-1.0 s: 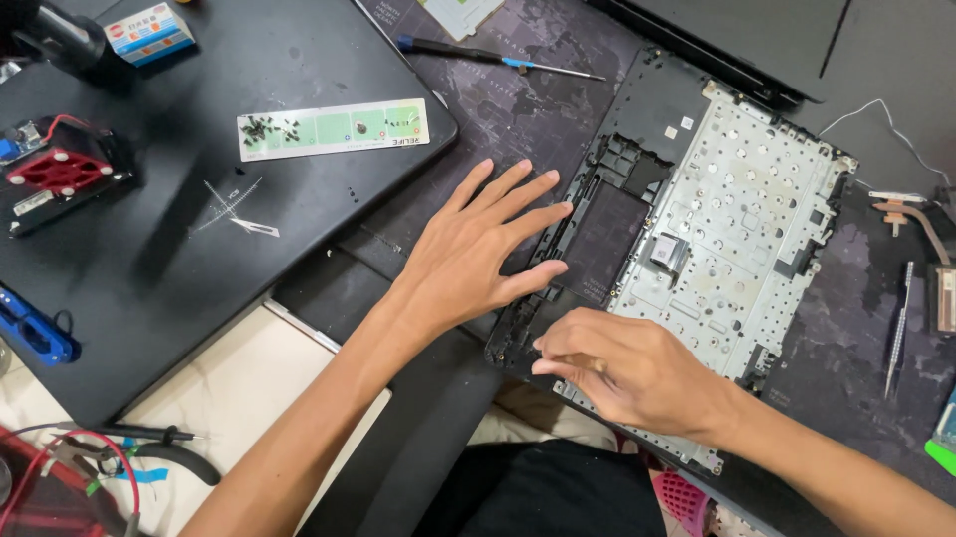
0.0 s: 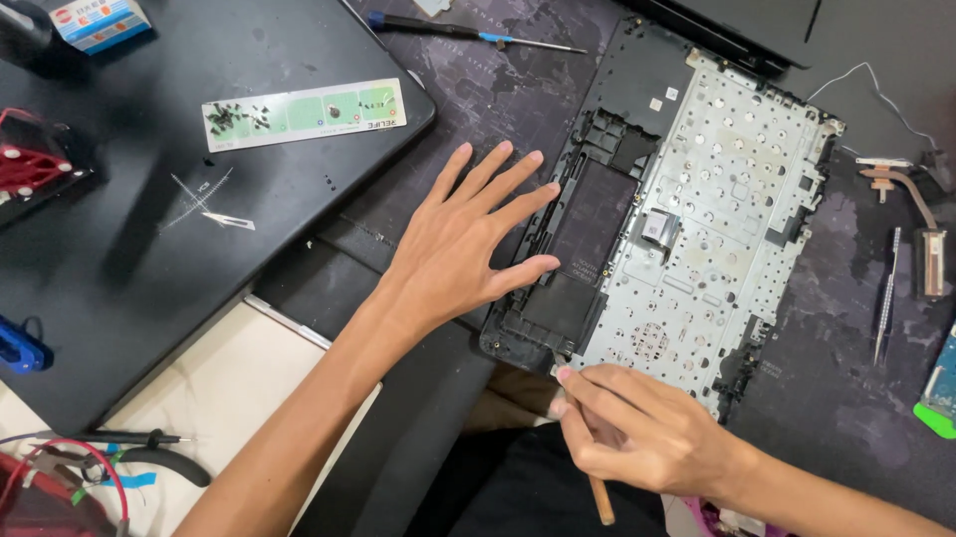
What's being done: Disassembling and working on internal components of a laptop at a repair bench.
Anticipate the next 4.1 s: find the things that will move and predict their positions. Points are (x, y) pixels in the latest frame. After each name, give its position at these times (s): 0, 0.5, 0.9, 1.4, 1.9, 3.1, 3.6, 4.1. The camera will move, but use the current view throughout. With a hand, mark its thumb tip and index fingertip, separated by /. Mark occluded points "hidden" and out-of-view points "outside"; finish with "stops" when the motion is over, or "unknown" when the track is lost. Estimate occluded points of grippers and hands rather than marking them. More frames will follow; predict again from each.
small wooden-handled brush: (583, 440) (584, 429) (590, 431) (605, 402) (639, 381) (568, 247) (584, 242) (579, 217)
left hand: (551, 264)/(550, 186) (555, 275)/(547, 186) (555, 277)/(548, 186) (558, 279)/(552, 186) (548, 267)/(554, 189) (518, 221)/(523, 219) (526, 225)/(546, 234) (527, 221)/(540, 222)
right hand: (567, 397)/(580, 412) (563, 398)/(579, 409) (565, 395)/(592, 413) (576, 419)/(565, 401) (603, 393)/(591, 382) (615, 274)/(591, 240) (661, 253)/(630, 253) (670, 211)/(627, 206)

